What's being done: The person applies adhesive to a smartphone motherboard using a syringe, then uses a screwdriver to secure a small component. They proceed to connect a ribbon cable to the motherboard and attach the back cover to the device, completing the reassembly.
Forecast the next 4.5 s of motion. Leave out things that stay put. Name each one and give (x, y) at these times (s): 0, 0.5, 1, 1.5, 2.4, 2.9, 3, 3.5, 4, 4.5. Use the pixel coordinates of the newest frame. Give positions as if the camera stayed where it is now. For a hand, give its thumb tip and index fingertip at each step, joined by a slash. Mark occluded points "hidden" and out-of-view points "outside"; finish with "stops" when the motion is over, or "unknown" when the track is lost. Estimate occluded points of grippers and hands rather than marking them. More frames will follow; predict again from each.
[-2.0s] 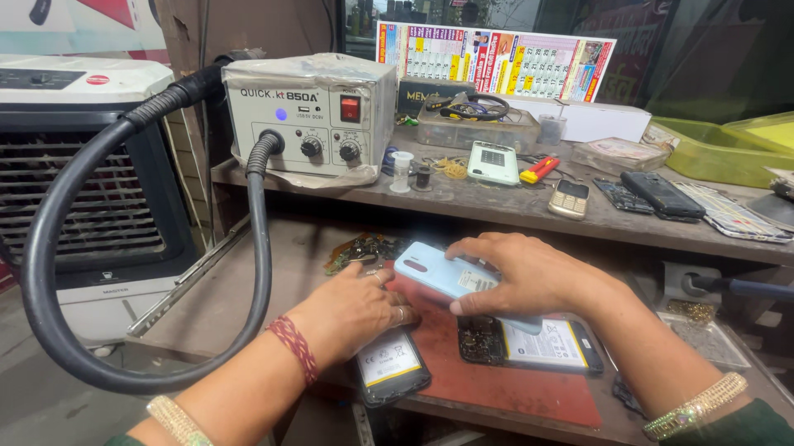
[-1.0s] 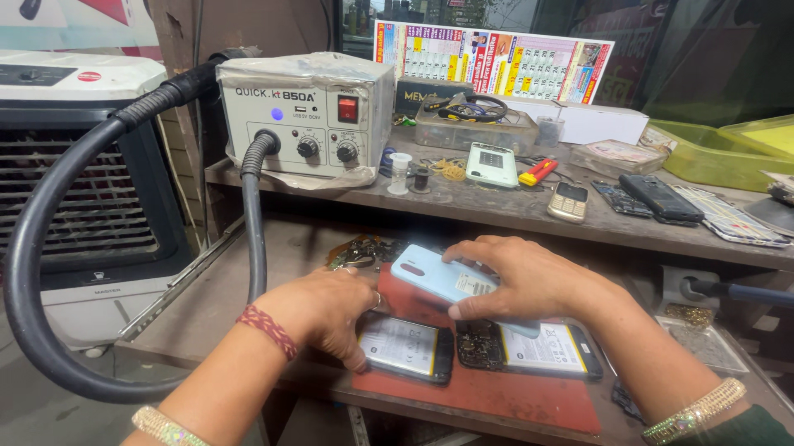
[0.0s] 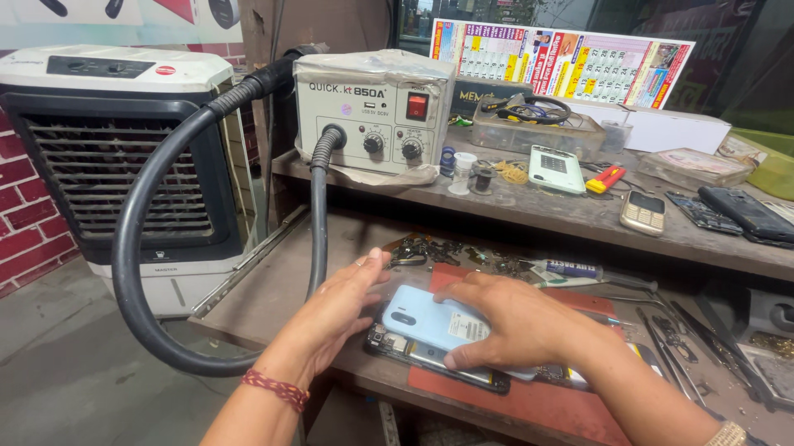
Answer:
light blue phone back cover: (454, 331) (442, 340) stops
left hand: (375, 253)/(384, 257) (383, 258)/(391, 262) (388, 261)/(390, 264) (386, 310)/(402, 280) (380, 347)/(391, 299) (380, 342)/(396, 303) (376, 342)/(395, 304) (410, 348)/(418, 303) (405, 349)/(417, 304) (404, 351)/(416, 306)
right hand: (457, 367)/(437, 293) (446, 381)/(425, 308) (441, 386)/(420, 308) (443, 390)/(421, 306) (452, 387)/(424, 310) (456, 387)/(428, 308) (456, 387)/(427, 308) (458, 386)/(427, 307) (460, 381)/(428, 304) (456, 390)/(420, 309)

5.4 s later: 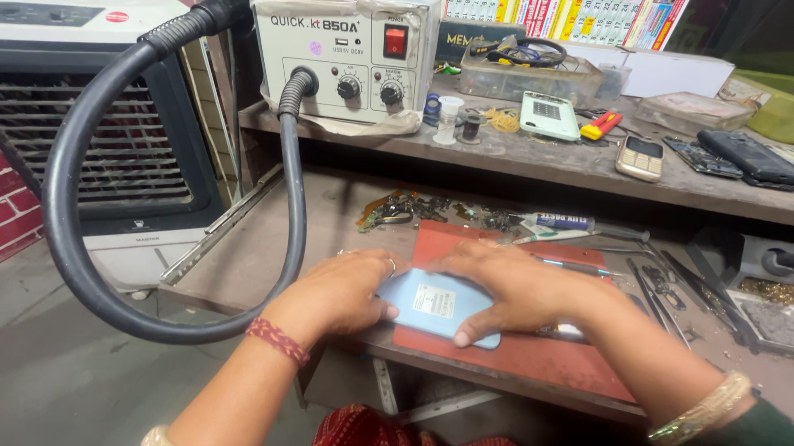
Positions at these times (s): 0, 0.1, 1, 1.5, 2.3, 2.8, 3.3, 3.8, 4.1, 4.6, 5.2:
light blue phone back cover: (428, 304) (430, 303) (436, 304) (427, 298) (424, 304) (424, 300) (423, 295) (428, 252) (448, 216) hidden hidden
black-screen smartphone body: hidden hidden hidden hidden hidden hidden hidden hidden (453, 210) (467, 231) (461, 202)
left hand: (390, 310)/(400, 266) (389, 314)/(397, 270) (424, 329)/(420, 288) (396, 311)/(403, 268) (349, 300)/(386, 264) (368, 307)/(386, 260) (365, 306)/(403, 247) (374, 247)/(386, 221) (395, 192)/(405, 189) (397, 197)/(408, 192) (404, 170)/(425, 160)
right hand: (465, 348)/(427, 269) (487, 353)/(437, 272) (486, 359)/(443, 277) (484, 347)/(436, 267) (467, 343)/(429, 274) (463, 340)/(429, 272) (459, 340)/(439, 262) (454, 262)/(455, 237) (478, 253)/(481, 219) (481, 247)/(468, 197) (470, 227)/(460, 197)

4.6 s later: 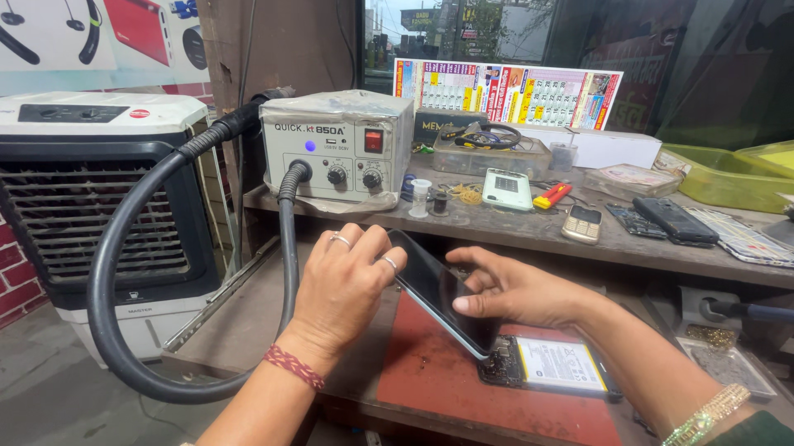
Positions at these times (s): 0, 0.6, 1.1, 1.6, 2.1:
black-screen smartphone body: (443, 292) (437, 268) (429, 266) (430, 242) (438, 260)
left hand: (383, 266)/(392, 262) (389, 243)/(406, 234) (406, 269)/(407, 243) (424, 297)/(416, 245) (419, 318)/(419, 258)
right hand: (456, 306)/(445, 263) (446, 289)/(437, 263) (454, 321)/(432, 274) (452, 294)/(434, 264) (465, 268)/(460, 269)

